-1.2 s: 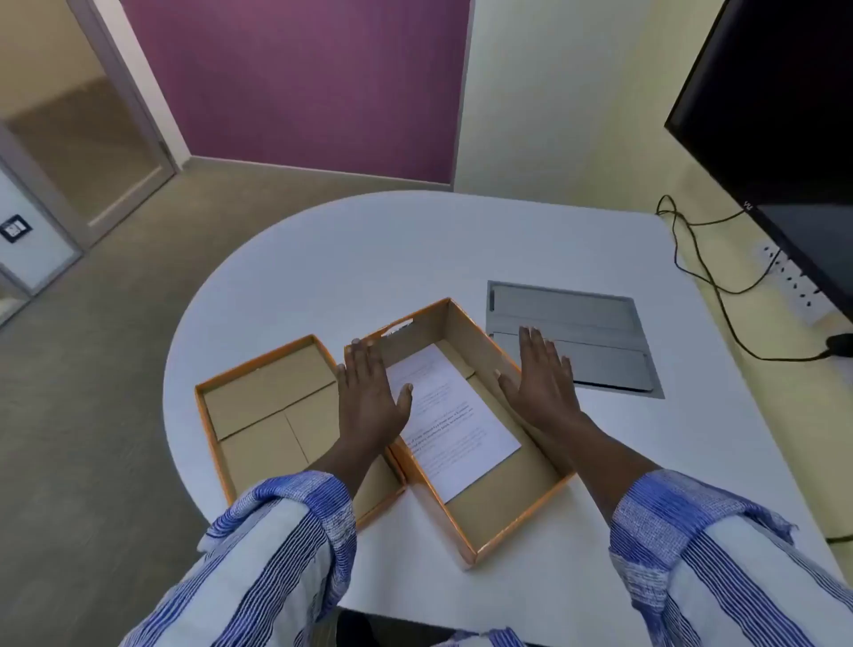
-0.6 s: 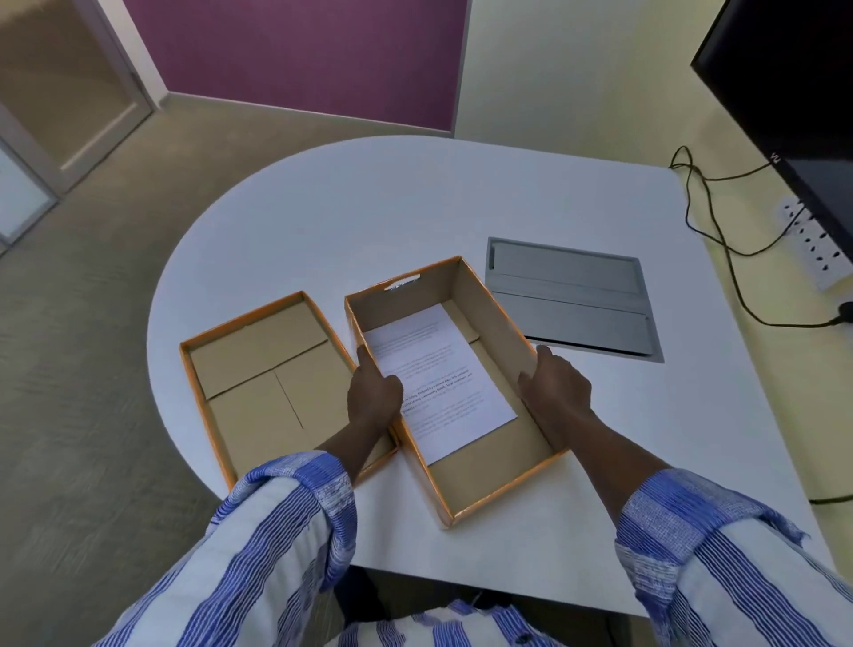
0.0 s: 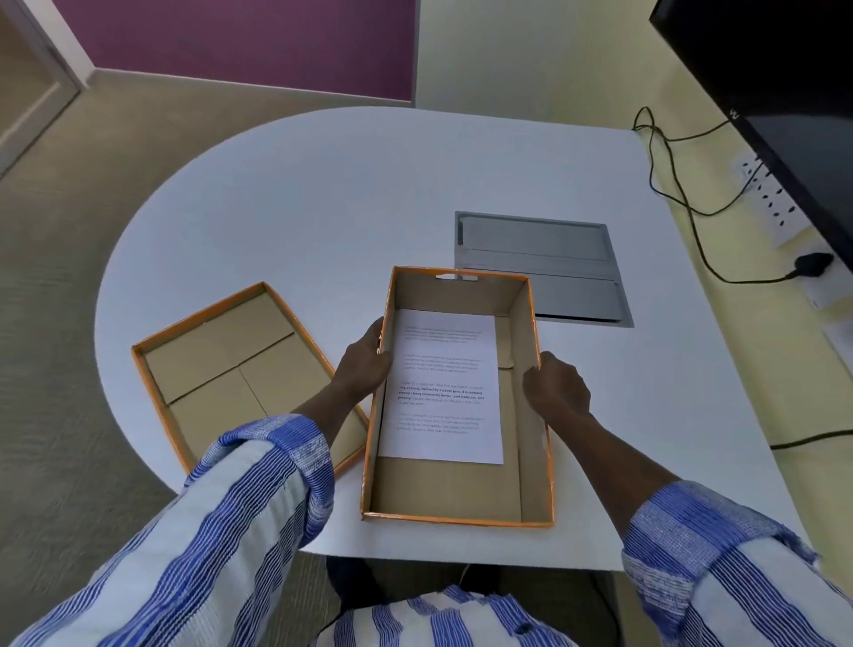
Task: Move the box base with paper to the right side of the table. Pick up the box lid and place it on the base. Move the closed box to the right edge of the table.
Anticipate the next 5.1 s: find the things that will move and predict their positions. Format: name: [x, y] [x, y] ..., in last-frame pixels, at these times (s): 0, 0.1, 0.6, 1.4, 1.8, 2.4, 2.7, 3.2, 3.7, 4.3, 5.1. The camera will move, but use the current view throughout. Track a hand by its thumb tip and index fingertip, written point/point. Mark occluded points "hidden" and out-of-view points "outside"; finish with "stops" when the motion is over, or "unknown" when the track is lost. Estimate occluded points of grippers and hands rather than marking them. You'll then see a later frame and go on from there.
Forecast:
orange cardboard box base with paper: [457, 396] [458, 397] [463, 520] stops
glossy orange box lid: [244, 384] [244, 384] [244, 384] [234, 408] [206, 347] [296, 330] [388, 338] [477, 379] [471, 387] [469, 391] [459, 414]
left hand: [391, 348]/[389, 316] [391, 351]/[389, 320] [289, 341]/[263, 332] [187, 447]/[181, 443] [129, 330]/[177, 351] [232, 333]/[242, 360] [309, 321]/[328, 343] [416, 325]/[386, 341] [418, 352]/[373, 355] [426, 415]/[374, 416] [426, 526]/[382, 467]
right hand: [537, 371]/[541, 370] [531, 376]/[542, 371] [377, 332]/[401, 285] [275, 412]/[307, 371] [163, 358]/[186, 360] [319, 275]/[316, 284] [459, 302]/[443, 301] [547, 363]/[548, 359] [527, 381]/[533, 374] [512, 445]/[534, 447] [501, 511]/[533, 491]

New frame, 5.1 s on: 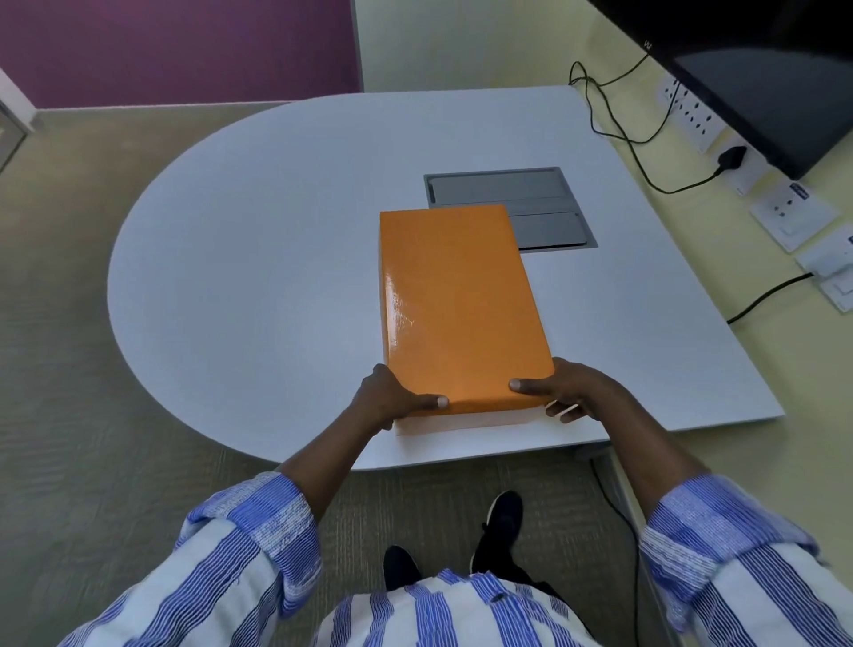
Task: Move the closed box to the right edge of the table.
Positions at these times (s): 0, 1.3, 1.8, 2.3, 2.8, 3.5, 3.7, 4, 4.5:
orange cardboard box base with paper: [469, 420] hidden hidden hidden hidden [569, 335] [627, 337] [662, 347] [677, 352]
glossy orange box lid: [460, 307] [457, 314] [462, 318] [463, 313] [464, 312] [629, 287] [674, 290] [711, 300] [725, 299]
left hand: [449, 403]/[402, 377] [444, 243]/[406, 217] [444, 238]/[409, 209] [407, 239]/[371, 233] [380, 267]/[415, 281] [567, 248]/[560, 263] [618, 253]/[601, 269] [650, 259]/[630, 277] [657, 263]/[646, 279]
right hand: [509, 382]/[533, 373] [465, 242]/[484, 211] [454, 235]/[473, 206] [482, 243]/[515, 223] [520, 258]/[502, 285] [677, 232]/[694, 231] [680, 258]/[706, 231] [678, 285]/[699, 256] [690, 286]/[709, 258]

